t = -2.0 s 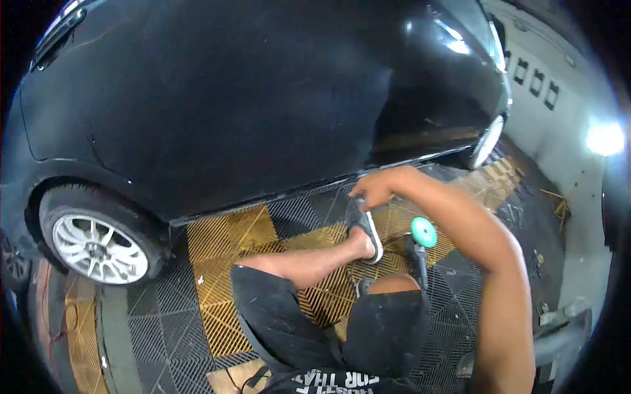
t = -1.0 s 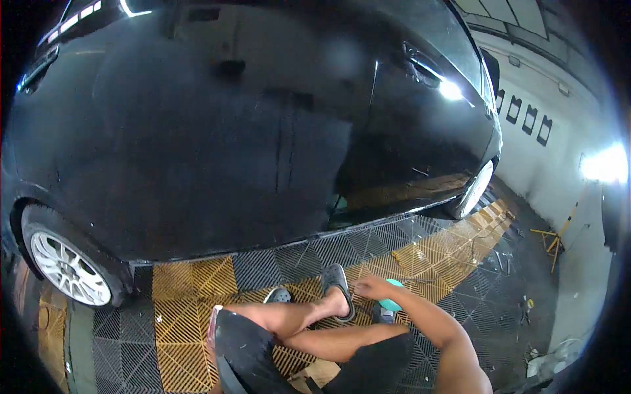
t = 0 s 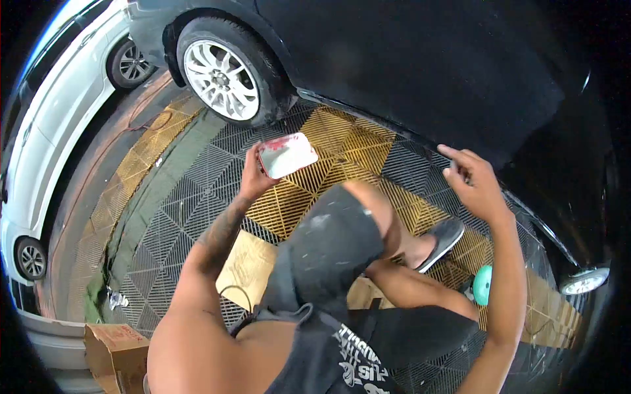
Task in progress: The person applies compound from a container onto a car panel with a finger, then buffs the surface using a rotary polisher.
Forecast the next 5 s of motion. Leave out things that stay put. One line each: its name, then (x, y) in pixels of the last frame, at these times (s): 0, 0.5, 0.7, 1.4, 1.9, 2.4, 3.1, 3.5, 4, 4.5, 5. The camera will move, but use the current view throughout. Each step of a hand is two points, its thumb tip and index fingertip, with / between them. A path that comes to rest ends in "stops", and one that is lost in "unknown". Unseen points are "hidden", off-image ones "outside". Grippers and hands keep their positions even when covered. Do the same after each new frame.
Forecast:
red tub of white polishing compound: (287, 156) (374, 143) (375, 158) (373, 162) (326, 146) (354, 161) (352, 169) (344, 166) stops
left hand: (280, 176)/(259, 143) (350, 156)/(361, 109) (352, 167)/(364, 123) (355, 171)/(365, 137) (321, 159)/(312, 131) (342, 172)/(345, 140) (337, 180)/(340, 150) (337, 176)/(337, 153) (293, 156)/(280, 130) (365, 179)/(370, 147) (357, 193)/(371, 167)
right hand: (451, 173)/(441, 149) (403, 184)/(389, 154) (396, 193)/(385, 175) (490, 124)/(495, 91) (434, 49)/(472, 20) (354, 180)/(356, 159) (370, 155)/(368, 139) (448, 29)/(488, 10) (384, 41)/(418, 1) (424, 116)/(461, 83) (473, 194)/(507, 194)

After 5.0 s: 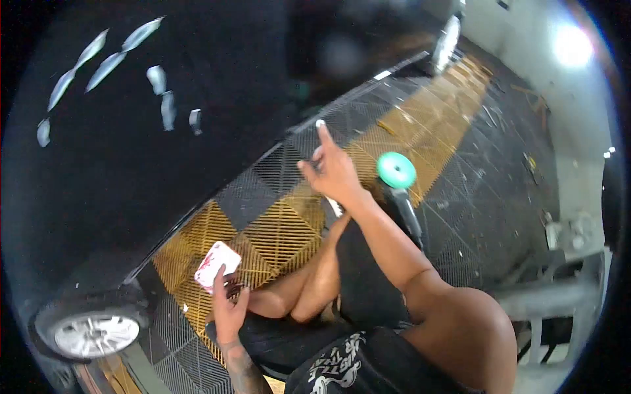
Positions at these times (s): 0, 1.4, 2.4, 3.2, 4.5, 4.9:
rotary polisher with green pad: (401, 199) (399, 205) (368, 179) (310, 267) hidden hidden
left hand: (246, 291)/(224, 265) (260, 291)/(240, 268) (335, 276)/(306, 214) (398, 310)/(300, 249) unknown
right hand: (302, 168)/(326, 123) (401, 204)/(414, 200) (392, 245)/(375, 193) (379, 257)/(394, 227) (187, 226)/(191, 199) (217, 197)/(218, 168)

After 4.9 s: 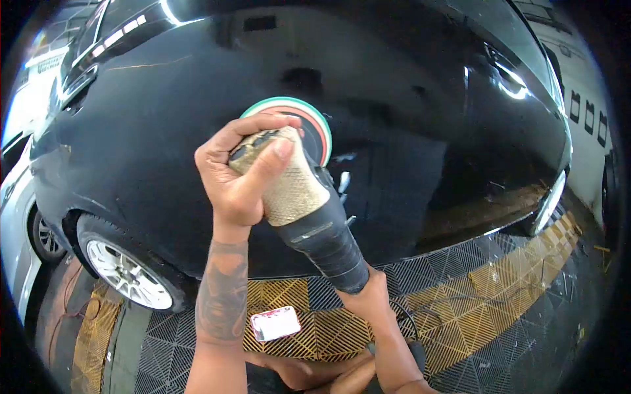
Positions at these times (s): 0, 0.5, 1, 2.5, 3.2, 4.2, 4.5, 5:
rotary polisher with green pad: (306, 205) (436, 209) (342, 175) (445, 222) (371, 248) (386, 233) (442, 235) (390, 252)
left hand: (281, 144)/(283, 118) (481, 167)/(480, 148) (361, 85)/(357, 72) (492, 176)/(485, 163) (416, 218)/(415, 204) (423, 193)/(422, 179) (486, 197)/(483, 184) (436, 242)/(435, 231)
right hand: (337, 284)/(347, 265) (388, 276)/(400, 269) (325, 272)/(338, 268) (395, 287)/(399, 278) (346, 297)/(349, 291) (368, 298)/(376, 289) (394, 294)/(395, 285) (353, 306)/(357, 297)

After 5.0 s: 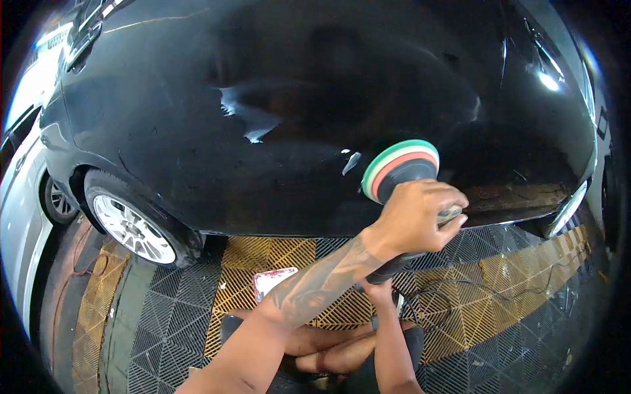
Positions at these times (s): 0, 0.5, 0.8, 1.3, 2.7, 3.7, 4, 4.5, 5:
rotary polisher with green pad: (406, 222) (319, 213) (283, 226) (412, 228) (364, 243) (328, 256) (306, 262) (401, 244) (346, 253)
left hand: (460, 218)/(461, 205) (320, 202)/(324, 183) (274, 217)/(273, 201) (467, 237)/(469, 227) (414, 249)/(418, 239) (371, 259)/(372, 249) (344, 259)/(344, 250) (452, 259)/(451, 252) (401, 252)/(402, 244)
right hand: (359, 276)/(365, 267) (314, 271)/(320, 262) (306, 277)/(313, 263) (342, 285)/(350, 270) (318, 295)/(324, 283) (293, 310)/(298, 299) (287, 316)/(290, 301) (329, 300)/(334, 289) (306, 315)/(306, 301)

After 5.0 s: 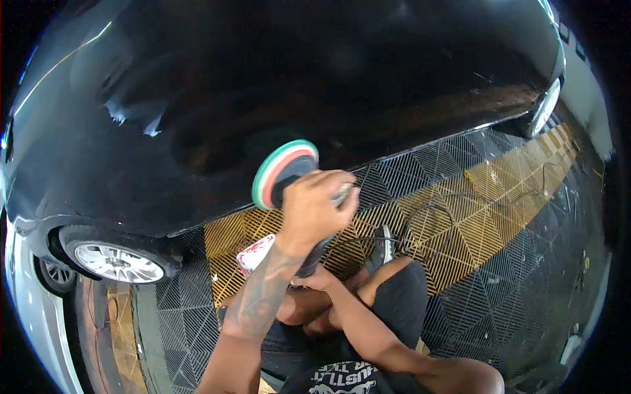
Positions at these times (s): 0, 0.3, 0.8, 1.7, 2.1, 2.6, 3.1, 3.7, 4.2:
rotary polisher with green pad: (301, 207) (299, 208) (376, 175) (337, 148) (218, 209) (235, 162) (385, 85) (84, 177) (91, 174)
left hand: (353, 190)/(351, 180) (349, 192)/(348, 181) (435, 176)/(433, 171) (406, 159)/(402, 151) (184, 212)/(179, 193) (176, 114)/(180, 94) outside (18, 138)/(30, 111) (26, 140)/(36, 112)

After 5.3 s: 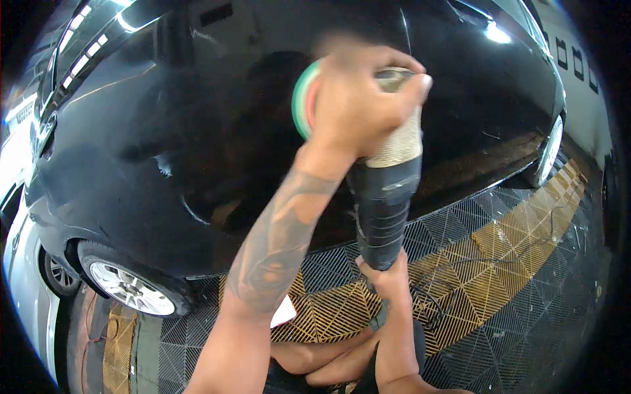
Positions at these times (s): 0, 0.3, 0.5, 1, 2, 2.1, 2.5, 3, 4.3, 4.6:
rotary polisher with green pad: (386, 172) (415, 182) (394, 192) (284, 207) (195, 244) (216, 239) (329, 222) (372, 215) (280, 265) (300, 268)
left hand: (425, 81)/(412, 73) (460, 118)/(452, 108) (433, 128)/(425, 116) (250, 149)/(253, 136) (145, 225)/(148, 206) (170, 224)/(173, 204) (333, 189)/(337, 172) (413, 192)/(410, 179) (279, 270)/(278, 256) (309, 271)/(306, 261)
right hand: (360, 262)/(372, 241) (366, 264)/(373, 252) (358, 265)/(365, 258) (302, 281)/(311, 256) (260, 292)/(266, 262) (273, 293)/(281, 262) (331, 286)/(340, 264) (349, 285)/(352, 278) (302, 321)/(303, 303) (309, 324)/(312, 306)

